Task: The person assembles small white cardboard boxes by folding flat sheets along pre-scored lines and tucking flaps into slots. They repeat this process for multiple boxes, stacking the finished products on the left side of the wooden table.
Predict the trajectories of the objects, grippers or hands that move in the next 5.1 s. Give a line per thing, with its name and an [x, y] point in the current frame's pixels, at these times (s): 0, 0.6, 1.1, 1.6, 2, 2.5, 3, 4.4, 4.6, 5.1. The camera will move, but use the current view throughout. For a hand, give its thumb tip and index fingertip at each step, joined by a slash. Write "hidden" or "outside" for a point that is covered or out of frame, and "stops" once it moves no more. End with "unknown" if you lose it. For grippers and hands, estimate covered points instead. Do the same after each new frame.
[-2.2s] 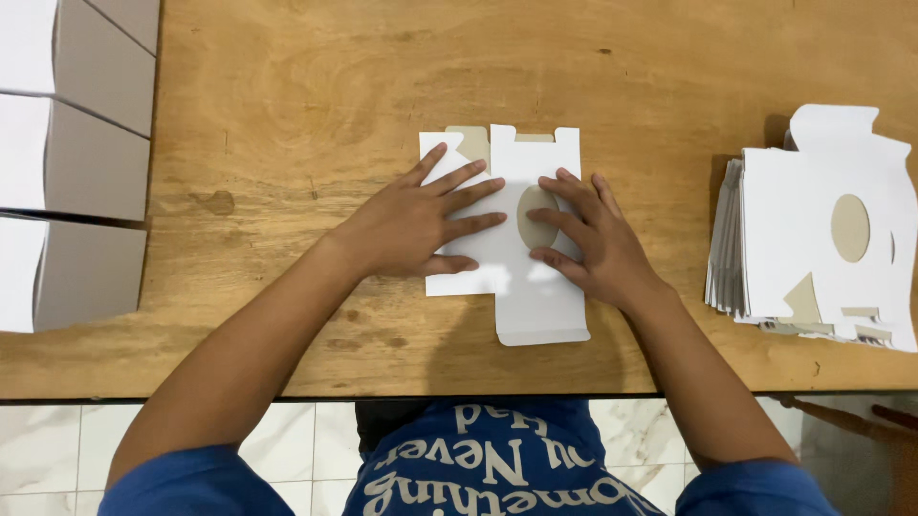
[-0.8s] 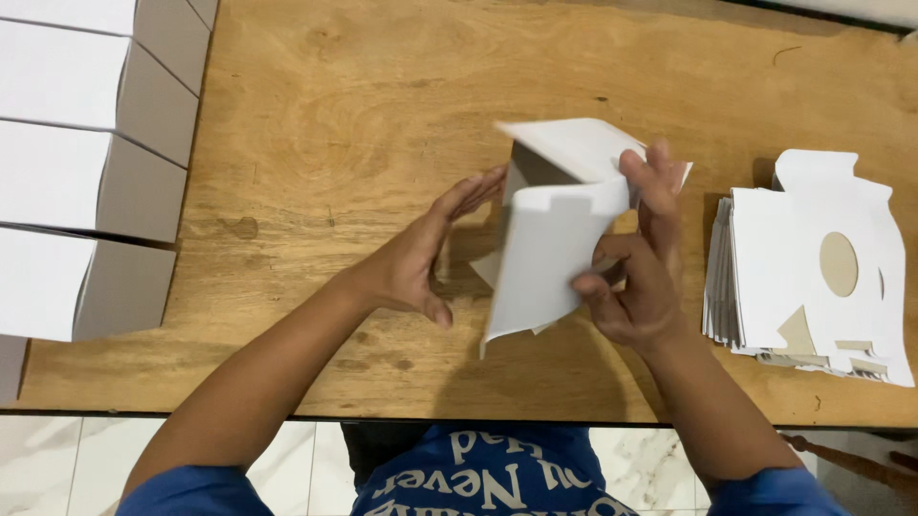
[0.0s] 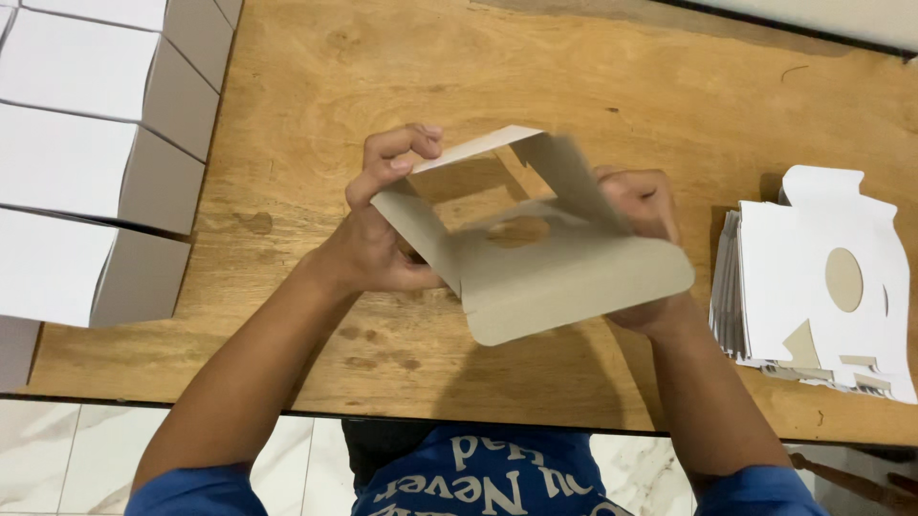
white cardboard box with oval window: [516, 229] [564, 216] [582, 221] [521, 199] [494, 184] [524, 179] [554, 198] [513, 146] [518, 146] [519, 151]
left hand: [480, 271]/[412, 167] [541, 290]/[505, 218] [480, 337]/[504, 184] [455, 205]/[491, 199] [454, 200]/[481, 185] [488, 242]/[502, 225] [530, 277]/[562, 275] [461, 202]/[453, 225] [475, 213]/[447, 218] [487, 238]/[467, 237]
right hand: [590, 237]/[648, 183] [570, 257]/[562, 195] [726, 233]/[619, 153] [610, 197]/[685, 152] [517, 311]/[556, 201] [546, 241]/[586, 163] [573, 222]/[581, 203] [533, 212]/[537, 191] [547, 210]/[551, 200] [516, 215]/[521, 200]

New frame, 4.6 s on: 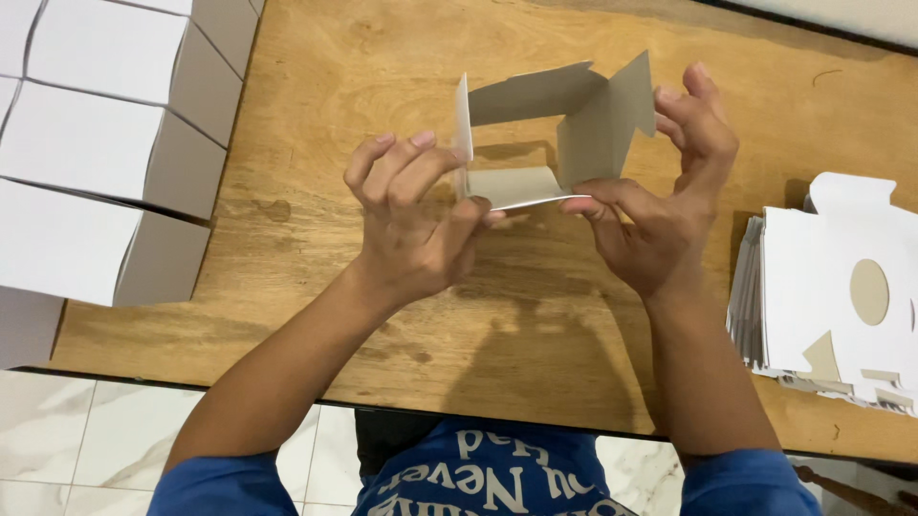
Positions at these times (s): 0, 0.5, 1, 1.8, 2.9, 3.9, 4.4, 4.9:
white cardboard box with oval window: [545, 140] [546, 146] [541, 139] [547, 169] [534, 159] [525, 151] [534, 162] [544, 155]
left hand: [498, 207]/[469, 211] [510, 233]/[489, 231] [485, 214]/[468, 224] [493, 213]/[491, 191] [525, 235]/[487, 181] [521, 226]/[497, 190] [531, 241]/[533, 220] [532, 233]/[536, 211]
right hand: [573, 206]/[575, 197] [539, 211]/[545, 196] [564, 190]/[568, 195] [606, 217]/[634, 160] [572, 236]/[577, 182] [576, 245]/[574, 180] [557, 224]/[556, 207] [579, 216]/[569, 189]

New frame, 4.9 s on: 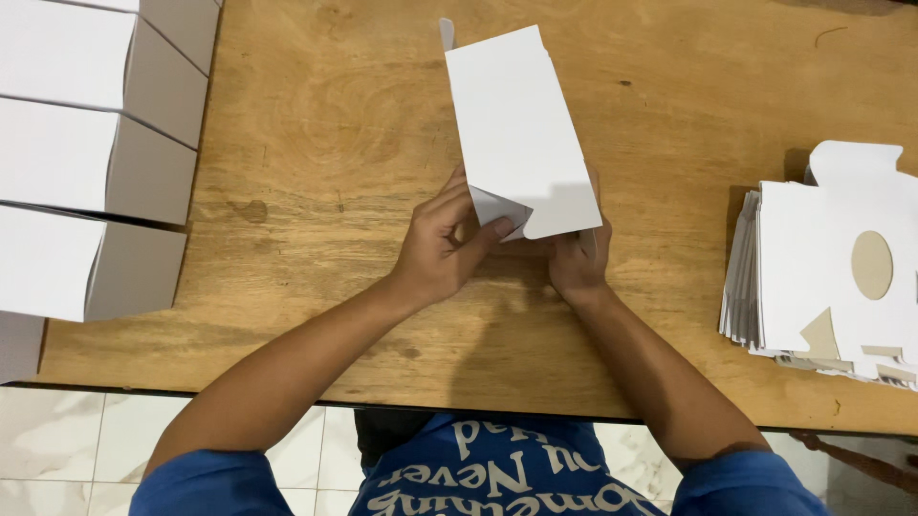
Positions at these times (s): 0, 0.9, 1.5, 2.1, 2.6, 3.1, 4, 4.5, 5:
white cardboard box with oval window: [522, 140] [543, 188] [531, 186] [583, 67] [609, 89] [607, 91] [659, 117] [640, 59] [606, 4]
left hand: [511, 224]/[515, 201] [527, 256]/[509, 157] [489, 215]/[496, 167] [555, 36]/[503, 30] [542, 58]/[547, 17] [541, 55]/outside [603, 259]/[638, 105] [528, 116]/[607, 74] [586, 57]/outside
right hand: [562, 202]/[552, 173] [570, 209]/[576, 180] [569, 202]/[561, 188] [634, 146]/[621, 98] [681, 167]/[622, 143] [667, 177]/[611, 144] [687, 227]/[903, 84] [739, 127]/[782, 80] [669, 138]/[701, 58]

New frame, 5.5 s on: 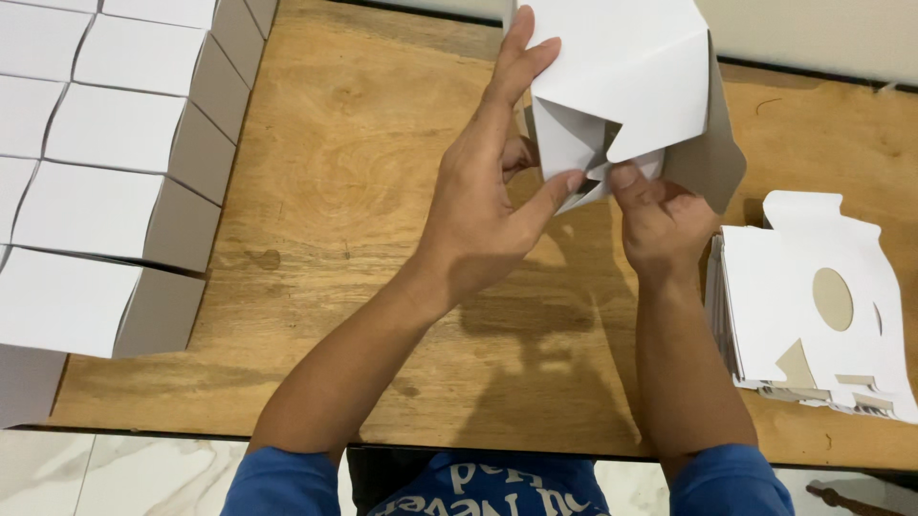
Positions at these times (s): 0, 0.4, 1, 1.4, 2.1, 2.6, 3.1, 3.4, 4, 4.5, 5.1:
white cardboard box with oval window: [617, 100] [618, 103] [630, 136] [599, 179] [646, 144] [624, 106] [607, 122] [609, 114] [575, 118] [601, 126] [614, 128]
left hand: [581, 175]/[551, 50] [577, 172]/[568, 77] [607, 238]/[553, 150] [529, 184]/[544, 137] [594, 168]/[535, 79] [575, 144]/[524, 79] [542, 123]/[536, 88] [577, 170]/[622, 109] [583, 159]/[595, 129] [600, 184]/[601, 127] [595, 167]/[548, 79]
right hand: [620, 164]/[666, 124] [607, 144]/[649, 108] [706, 139]/[696, 110] [640, 174]/[610, 169] [757, 129]/[720, 126] [684, 134]/[689, 155] [766, 225]/[712, 121] [666, 187]/[687, 120] [633, 158]/[642, 165] [663, 158]/[692, 144] [657, 246]/[721, 112]

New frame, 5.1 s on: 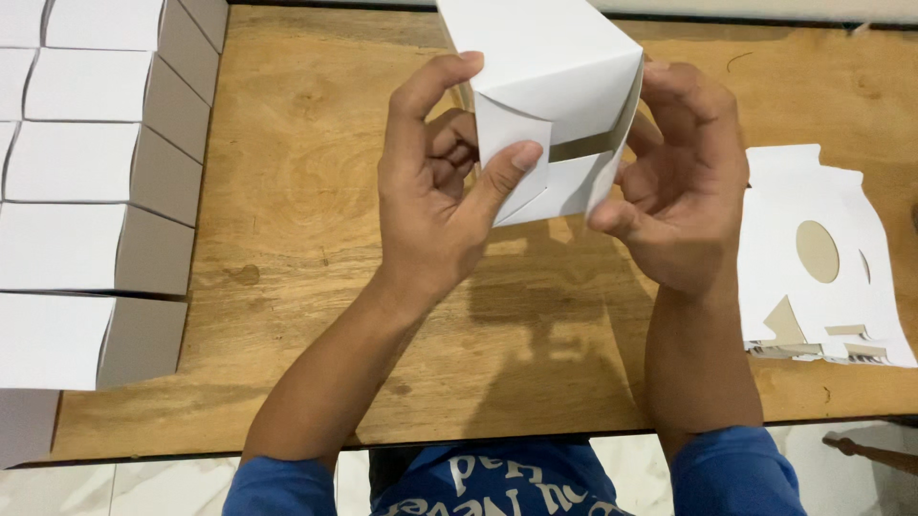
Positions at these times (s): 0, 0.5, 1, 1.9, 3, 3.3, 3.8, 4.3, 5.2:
white cardboard box with oval window: [545, 107] [551, 89] [554, 67] [481, 219] [477, 213] stops
left hand: [532, 149]/[470, 65] [551, 167]/[500, 85] [576, 195]/[507, 84] [490, 282]/[482, 241] [470, 277]/[476, 250] [481, 278]/[477, 252] [475, 266]/[474, 265] [478, 271]/[476, 262] [445, 259]/[414, 192]
right hand: [603, 223]/[654, 78] [584, 154]/[673, 67] [624, 140]/[662, 71] [496, 280]/[490, 249] [509, 257]/[504, 244] [492, 280]/[497, 244] [509, 250]/[500, 255] [496, 262]/[505, 237] [523, 252]/[535, 191]

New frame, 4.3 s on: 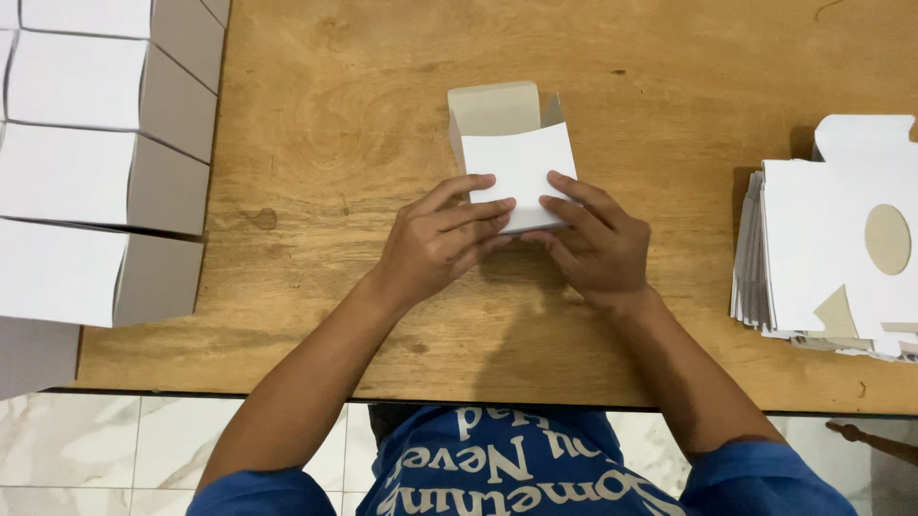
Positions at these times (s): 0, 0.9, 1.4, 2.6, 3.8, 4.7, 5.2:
white cardboard box with oval window: [516, 169] [508, 168] [512, 164] [527, 168] [535, 165] [519, 163] [516, 170]
left hand: [511, 234]/[509, 224] [475, 218]/[446, 141] [485, 226]/[456, 134] [510, 247]/[488, 219] [521, 237]/[506, 248] [526, 243]/[512, 255] [527, 253]/[513, 267]
right hand: [530, 225]/[543, 198] [562, 217]/[581, 148] [524, 253]/[557, 204] [547, 229]/[548, 195] [548, 227]/[555, 220] [549, 213]/[558, 193] [549, 218]/[557, 204]

